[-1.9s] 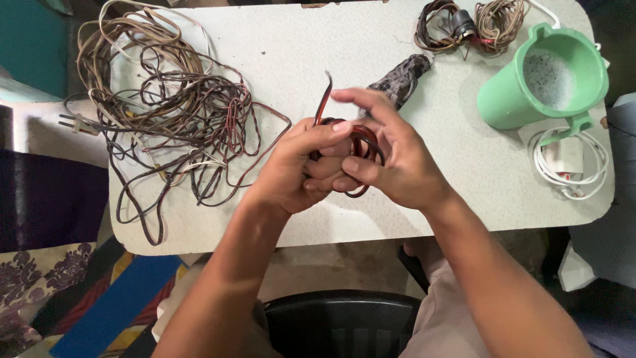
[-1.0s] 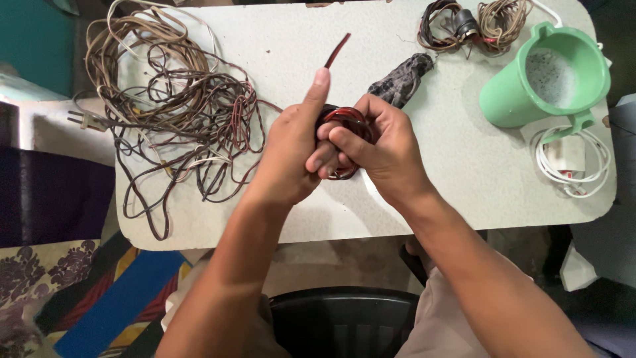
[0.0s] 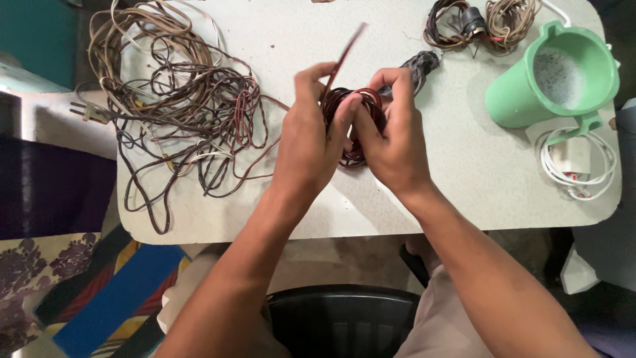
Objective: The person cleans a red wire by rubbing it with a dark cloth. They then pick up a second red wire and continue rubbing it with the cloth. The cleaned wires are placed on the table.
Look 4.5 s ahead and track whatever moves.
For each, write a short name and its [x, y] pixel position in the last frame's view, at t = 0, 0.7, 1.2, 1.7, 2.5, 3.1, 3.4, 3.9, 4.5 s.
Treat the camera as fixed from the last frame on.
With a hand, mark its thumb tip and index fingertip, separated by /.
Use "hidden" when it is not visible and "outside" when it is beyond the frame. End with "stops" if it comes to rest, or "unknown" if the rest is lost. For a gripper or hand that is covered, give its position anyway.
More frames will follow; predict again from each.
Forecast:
coiled red and black wire: [354, 124] [363, 122] [357, 126] [343, 125] [346, 129] [344, 118] [368, 139] [360, 131] [374, 133]
left hand: [357, 97]/[329, 64] [368, 115]/[359, 92] [373, 108]/[366, 81] [341, 95]/[342, 91] [348, 101]/[346, 99] [343, 98]/[335, 96] [368, 119]/[365, 111] [355, 107]/[355, 115] [375, 113]/[362, 113]
right hand: [354, 101]/[372, 91] [362, 111]/[351, 91] [353, 107]/[346, 101] [357, 141]/[360, 91] [346, 143]/[348, 127] [389, 100]/[375, 111] [469, 56]/[447, 82] [400, 80]/[412, 63] [397, 79]/[409, 62]

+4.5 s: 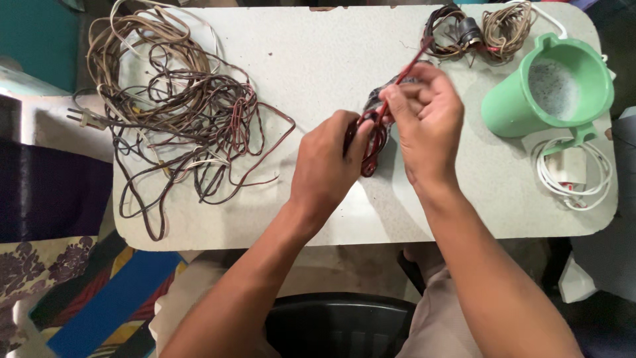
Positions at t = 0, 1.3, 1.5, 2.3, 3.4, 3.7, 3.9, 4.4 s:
coiled red and black wire: [370, 142] [354, 134] [353, 130] [342, 137] [347, 148] [349, 150] [355, 152] [355, 147]
left hand: [371, 123]/[358, 123] [350, 109]/[347, 108] [348, 108]/[343, 109] [337, 106]/[341, 128] [337, 110]/[336, 139] [340, 111]/[346, 134] [345, 112]/[350, 141] [340, 110]/[345, 129]
right hand: [392, 90]/[404, 73] [365, 110]/[336, 126] [352, 146]/[341, 140] [350, 131]/[348, 119] [347, 132]/[351, 126] [358, 126]/[363, 122] [357, 131]/[363, 120] [352, 130]/[356, 118]

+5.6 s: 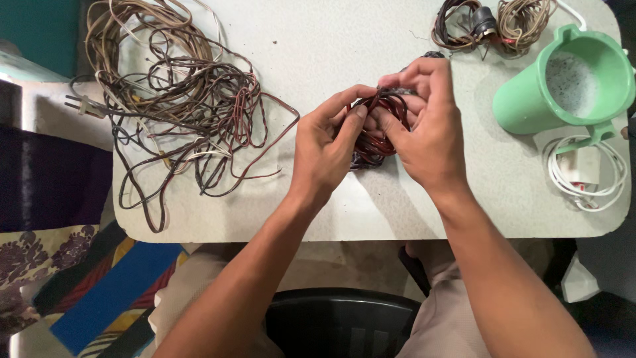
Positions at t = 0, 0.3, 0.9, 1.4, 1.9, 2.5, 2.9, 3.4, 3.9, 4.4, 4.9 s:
coiled red and black wire: [379, 127] [377, 133] [380, 132] [379, 132] [375, 121] [375, 124] [367, 125] [366, 120] [384, 115] [380, 114] [402, 117]
left hand: [361, 112]/[374, 93] [365, 114]/[379, 97] [367, 111]/[380, 95] [368, 119]/[380, 99] [363, 106]/[373, 86] [364, 110]/[370, 86] [363, 107]/[370, 84] [365, 104]/[368, 83] [376, 112]/[360, 65] [380, 123]/[374, 73] [389, 132]/[395, 80]
right hand: [377, 107]/[404, 75] [372, 115]/[379, 87] [379, 110]/[379, 97] [383, 110]/[379, 99] [374, 114]/[388, 80] [368, 107]/[368, 87] [367, 97]/[383, 97] [385, 92]/[397, 82] [381, 108]/[379, 86] [384, 101]/[393, 94] [425, 93]/[428, 84]

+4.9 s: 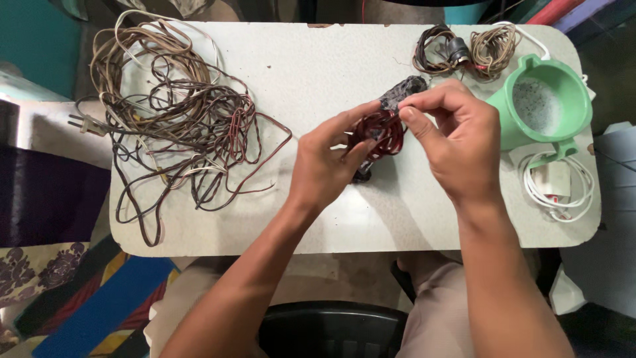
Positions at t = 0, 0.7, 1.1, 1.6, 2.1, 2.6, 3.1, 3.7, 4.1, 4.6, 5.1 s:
coiled red and black wire: [379, 133] [366, 118] [426, 76] outside [542, 39] stops
dark patterned cloth: [397, 97] [397, 97] [397, 97] [397, 97] [397, 97] [397, 97] [375, 128] [374, 139] [383, 141] stops
thin red wire: hidden hidden hidden hidden hidden hidden [239, 125] [239, 125] [270, 124] [305, 123] [305, 107]
long red and black cable: [290, 134] [290, 134] [290, 134] [290, 134] [290, 134] [290, 134] [290, 134] [300, 148] [352, 129] [382, 117] [415, 116]
left hand: [372, 147]/[375, 101] [345, 117]/[342, 98] [363, 123]/[351, 101] [381, 149]/[373, 130] [381, 146]/[375, 129] [339, 130]/[331, 116] [387, 202]/[380, 184] [294, 153]/[293, 149] [355, 139]/[355, 125] [316, 171]/[315, 153] [248, 129]/[261, 102]
right hand: [402, 112]/[404, 104] [390, 127]/[383, 99] [445, 87]/[450, 63] [602, 10]/outside [587, 25]/[589, 20] [367, 140]/[378, 116] [387, 126]/[396, 122] [394, 134]/[406, 111] [355, 139]/[352, 123] [452, 91]/[438, 101] [568, 75]/[540, 81]

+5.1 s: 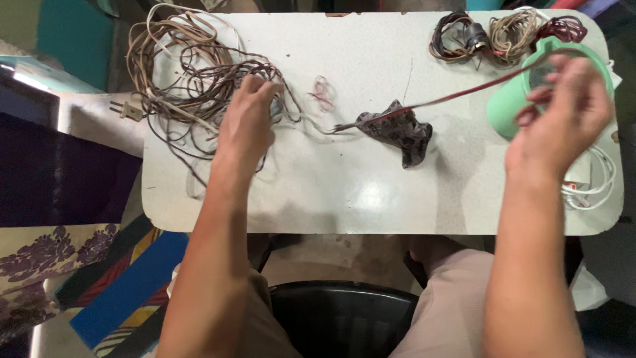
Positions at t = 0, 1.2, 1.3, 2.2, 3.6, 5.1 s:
thin red wire: [321, 95] [334, 108] [339, 111] [428, 66] [432, 92] [446, 111]
long red and black cable: [427, 103] [389, 154] [391, 150] [267, 28] stops
left hand: [267, 116]/[280, 90] [310, 146]/[311, 128] [306, 139]/[308, 123] [290, 93]/[259, 68] [370, 109]/[383, 115] [380, 122]/[380, 137]
right hand: [581, 62]/[553, 69] [326, 152]/[324, 129] [332, 140]/[331, 129] [412, 87]/[416, 79] [448, 89]/[434, 90] [415, 102]/[403, 94]

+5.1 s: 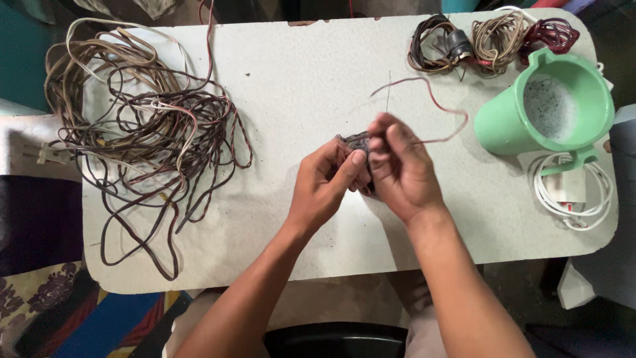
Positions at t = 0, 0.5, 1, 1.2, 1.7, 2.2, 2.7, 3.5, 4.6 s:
dark patterned cloth: [360, 154] [360, 154] [360, 154] [360, 154] [360, 154] [360, 154] [360, 154] [370, 151] [364, 134]
thin red wire: [432, 139] [408, 145] [409, 122] [386, 115] [403, 108] [372, 96] [379, 103] [348, 89] [407, 111]
left hand: [357, 154]/[359, 169] [279, 119]/[296, 144] [358, 156]/[369, 155] [342, 145]/[356, 150] [357, 140]/[375, 146] [328, 131]/[348, 136] [336, 132]/[354, 140] [305, 123]/[333, 117] [346, 153]/[341, 140]
right hand: [396, 125]/[382, 115] [449, 113]/[431, 105] [400, 128]/[379, 124] [401, 171]/[392, 164] [519, 242]/[484, 232] [492, 244]/[468, 243] [528, 260]/[513, 260] [371, 147]/[380, 140] [386, 104]/[378, 101]

